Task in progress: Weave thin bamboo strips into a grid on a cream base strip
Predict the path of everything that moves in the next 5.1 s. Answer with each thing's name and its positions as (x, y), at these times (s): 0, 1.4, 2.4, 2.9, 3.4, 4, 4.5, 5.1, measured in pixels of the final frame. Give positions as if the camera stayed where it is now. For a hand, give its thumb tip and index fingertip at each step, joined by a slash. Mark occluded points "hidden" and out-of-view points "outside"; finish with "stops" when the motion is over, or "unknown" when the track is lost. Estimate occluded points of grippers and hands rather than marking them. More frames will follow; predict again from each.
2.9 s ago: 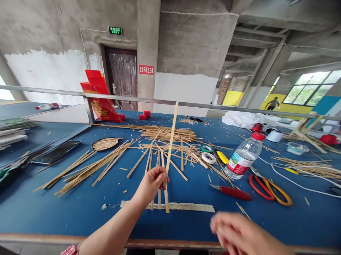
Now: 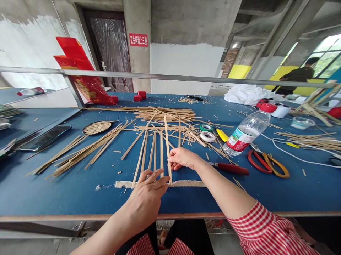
thin flat bamboo strip: (168, 149) (164, 156) (167, 148) stops
thin flat bamboo strip: (180, 133) (180, 133) (180, 133) (180, 133) (179, 131) (177, 128) (187, 136) (181, 148)
left hand: (157, 194)/(172, 188) (158, 199)/(177, 191) (163, 192)/(176, 188) (171, 193)/(178, 189) (176, 187)/(185, 181) (172, 185)/(186, 170) (171, 186)/(185, 174) (168, 173)/(177, 170)
right hand: (168, 161)/(170, 160) (167, 155)/(163, 150) (167, 159)/(162, 148) (179, 136)/(179, 135) unknown

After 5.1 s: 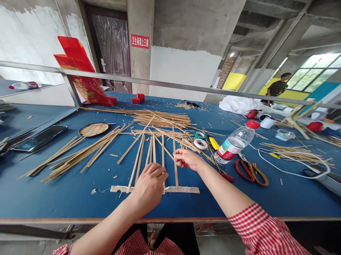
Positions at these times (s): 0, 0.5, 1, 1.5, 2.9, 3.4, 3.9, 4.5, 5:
thin flat bamboo strip: (175, 156) (171, 158) (169, 158) stops
thin flat bamboo strip: hidden hidden hidden hidden (175, 136) (183, 129) (185, 154) (177, 160) (175, 160)
left hand: (162, 179)/(170, 177) (162, 195)/(173, 193) (165, 200)/(176, 195) (164, 201)/(175, 195) (180, 193)/(176, 188) (178, 190)/(177, 190) (166, 187)/(176, 182) (170, 200)/(178, 194) (173, 204)/(183, 193)
right hand: (174, 156)/(175, 156) (170, 159)/(171, 159) (169, 160)/(170, 160) (168, 161)/(169, 161) (181, 144)/(179, 143) (185, 132)/(184, 135) (183, 154)/(185, 154) (177, 163)/(178, 163) (176, 166)/(177, 164)

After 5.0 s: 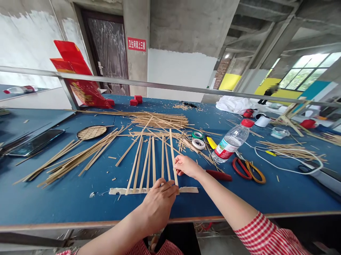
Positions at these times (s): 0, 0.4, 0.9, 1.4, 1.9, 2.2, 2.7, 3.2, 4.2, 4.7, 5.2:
thin flat bamboo strip: hidden hidden hidden hidden hidden hidden (167, 131) (176, 119) (168, 135) hidden hidden
thin flat bamboo strip: hidden hidden hidden hidden hidden hidden hidden hidden hidden (175, 122) (187, 112)
left hand: (173, 205)/(182, 193) (174, 205)/(182, 195) (173, 202)/(180, 196) (173, 203)/(182, 191) (173, 195)/(179, 191) (177, 195)/(180, 191) (180, 186)/(179, 190) (181, 187)/(178, 190) (180, 184)/(178, 188) unknown
right hand: (174, 166)/(175, 165) (176, 167)/(175, 166) (176, 173)/(169, 160) (178, 182)/(170, 166) (181, 184)/(170, 165) (180, 172)/(169, 160) (178, 139)/(176, 139) (177, 128)/(174, 131) (179, 131)/(177, 132) (181, 125)/(179, 127) (189, 116)/(189, 118)

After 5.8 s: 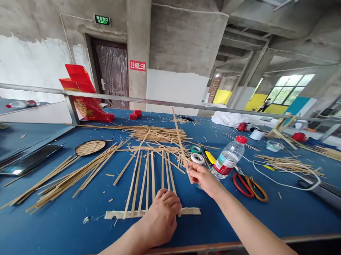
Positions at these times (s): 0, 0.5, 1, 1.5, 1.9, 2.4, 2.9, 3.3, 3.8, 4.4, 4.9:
thin flat bamboo strip: (181, 145) (165, 180) (180, 145) (172, 140) (172, 140) (172, 140) hidden hidden hidden hidden hidden
thin flat bamboo strip: hidden hidden hidden hidden (155, 137) (154, 136) (162, 115) (159, 128) (159, 150) (177, 167) (185, 172)
narrow bamboo strip: (132, 157) (132, 157) (132, 157) (132, 157) (133, 155) (129, 152) (126, 149) (123, 152) (126, 155) stops
left hand: (175, 214)/(184, 211) (170, 174)/(172, 181) (149, 164)/(152, 162) (134, 156)/(136, 160) (127, 165)/(127, 165) (123, 163)/(126, 162) (124, 159)/(126, 156) (120, 160)/(123, 158) (159, 171)/(159, 180) (180, 193)/(180, 205) (165, 197)/(174, 191)
right hand: (186, 170)/(185, 169) (178, 213)/(177, 216) (185, 156)/(186, 161) (158, 144)/(158, 145) (154, 146)/(155, 144) (153, 140)/(154, 139) (159, 117)/(158, 118) (157, 125)/(156, 125) (157, 145)/(157, 145) (177, 173)/(178, 172) (184, 176)/(187, 177)

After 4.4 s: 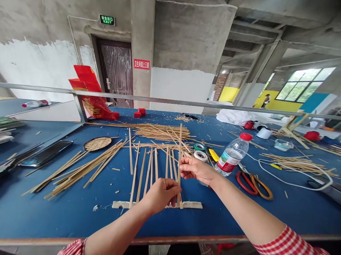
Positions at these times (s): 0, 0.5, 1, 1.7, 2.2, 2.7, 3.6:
thin flat bamboo strip: (180, 163) (188, 169) (182, 173) (181, 174) (180, 174) (180, 177) (180, 177)
left hand: (182, 187)/(182, 198) (168, 190)/(177, 185) (177, 212)/(188, 207) (180, 213)/(191, 213) (185, 218)/(192, 204) (187, 225)/(193, 203) (193, 221)/(195, 207)
right hand: (179, 168)/(181, 167) (187, 172)/(189, 173) (182, 178)/(184, 177) (183, 180)/(182, 177) (184, 184)/(183, 185) (165, 169)/(162, 166) unknown

